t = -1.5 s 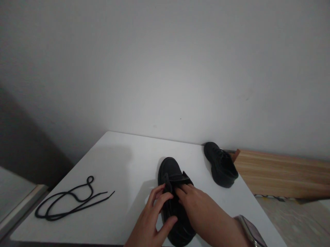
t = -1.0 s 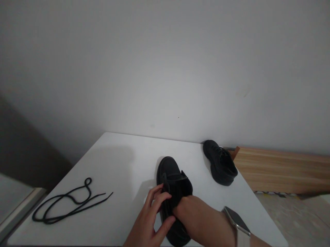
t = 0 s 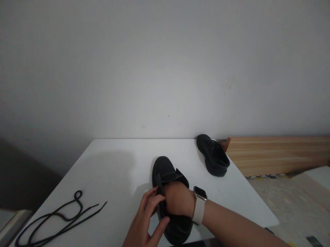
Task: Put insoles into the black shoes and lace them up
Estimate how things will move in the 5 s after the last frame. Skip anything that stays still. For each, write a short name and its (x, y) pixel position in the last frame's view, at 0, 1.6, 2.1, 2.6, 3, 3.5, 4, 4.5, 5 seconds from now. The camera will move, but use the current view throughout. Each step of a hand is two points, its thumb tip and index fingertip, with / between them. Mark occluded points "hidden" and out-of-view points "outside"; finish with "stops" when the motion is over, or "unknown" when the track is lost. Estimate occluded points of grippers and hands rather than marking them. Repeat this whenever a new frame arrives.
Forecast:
black shoelace: (59, 221) (59, 221) (52, 219) (56, 221) (146, 239) outside (168, 179) (153, 178) (152, 179)
left hand: (162, 215)/(164, 199) (147, 214)/(149, 192) (93, 211)/(96, 207) (102, 210)/(105, 212) (136, 244)/outside (37, 199)/(28, 206) unknown
right hand: (165, 201)/(163, 202) (176, 210)/(166, 211) (175, 191)/(169, 188) (173, 205)/(161, 202) outside (254, 170)/(250, 175) (270, 155)/(276, 157) (226, 155)/(226, 154) (204, 154)/(202, 153)

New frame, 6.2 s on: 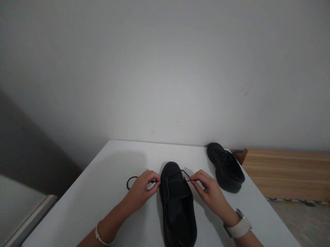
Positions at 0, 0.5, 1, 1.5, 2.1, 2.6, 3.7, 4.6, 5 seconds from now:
black shoelace: (184, 172) (184, 172) (184, 171) (184, 171) (184, 171) (185, 170) (185, 169) (174, 170) (174, 173)
left hand: (157, 183)/(159, 185) (156, 184)/(160, 186) (158, 185)/(162, 185) (163, 181)/(165, 183) (167, 180)/(169, 176) (173, 183)/(171, 187) (173, 176)/(174, 178) (172, 169)/(175, 171) (172, 169)/(174, 169)
right hand: (192, 180)/(189, 183) (192, 179)/(189, 182) (192, 180)/(189, 183) (192, 180)/(189, 184) (193, 182)/(190, 185) (193, 180)/(189, 184) (188, 180)/(180, 174) (175, 172)/(175, 172) (172, 174)/(171, 174)

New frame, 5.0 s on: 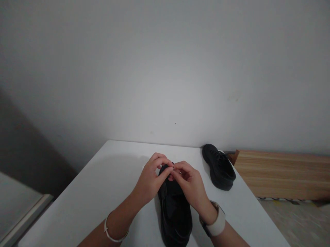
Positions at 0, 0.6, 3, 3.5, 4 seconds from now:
black shoelace: (172, 169) (181, 172) hidden hidden (226, 212)
left hand: (171, 166)/(172, 166) (168, 168)/(165, 169) (174, 200)/(169, 175) (174, 193)/(170, 178) (244, 221)/(231, 230)
right hand: (171, 170)/(170, 170) (184, 165)/(179, 166) unknown

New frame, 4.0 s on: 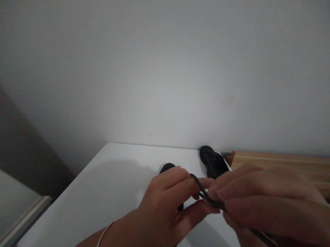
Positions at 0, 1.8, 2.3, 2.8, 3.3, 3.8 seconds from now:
black shoelace: (204, 193) (181, 177) stops
black leather shoe: (168, 170) (168, 170) (168, 170) (168, 170) (168, 170) (172, 184)
left hand: (220, 202)/(212, 213) (126, 157)/(127, 155) (156, 182)/(159, 185) (159, 181)/(162, 183) (159, 182)/(163, 184) (166, 185)/(167, 179)

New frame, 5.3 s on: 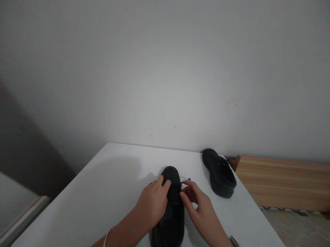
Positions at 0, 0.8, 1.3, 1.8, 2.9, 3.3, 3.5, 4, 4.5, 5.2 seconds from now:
black shoelace: (183, 183) (182, 185) (184, 192) (177, 188) (184, 203) (181, 196) (183, 195) (180, 197) (178, 187) (170, 187)
left hand: (161, 194)/(170, 188) (162, 172)/(166, 177) (157, 180)/(156, 178) (160, 191)/(159, 205) (169, 209)/(174, 221) (161, 192)/(164, 205) (161, 188)/(164, 204) (184, 205)/(188, 224) (154, 174)/(160, 170) (125, 173)/(126, 167)
right hand: (182, 193)/(180, 185) (203, 176)/(196, 179) (202, 179)/(201, 176) (186, 194)/(191, 210) (181, 207)/(201, 225) (185, 199)/(189, 213) (188, 200)/(193, 216) (181, 192)/(176, 196) (209, 173)/(203, 181) (221, 180)/(215, 178)

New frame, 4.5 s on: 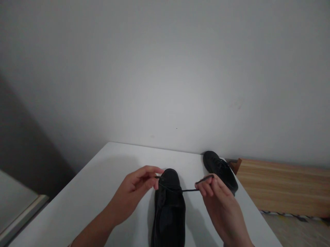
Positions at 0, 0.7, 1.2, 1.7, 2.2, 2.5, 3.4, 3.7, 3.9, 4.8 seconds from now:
black shoelace: (180, 191) (172, 190) (170, 190) (174, 192) (174, 191) (174, 190) (174, 191) (174, 191) (175, 191) (183, 196)
left hand: (157, 177)/(162, 172) (127, 174)/(128, 168) (136, 183)/(138, 182) (158, 196)/(160, 200) (158, 198)/(158, 198) (158, 198)/(159, 199) (160, 194)/(161, 197) (158, 195)/(162, 200) (164, 198)/(169, 194) (166, 173)/(169, 179)
right hand: (213, 177)/(206, 185) (224, 184)/(217, 181) (189, 196)/(187, 197) (189, 199)/(186, 202) (191, 199)/(187, 202) (191, 198)/(186, 202) (189, 200)/(181, 198) (189, 201)/(180, 200) (189, 201)/(181, 194) (202, 188)/(196, 190)

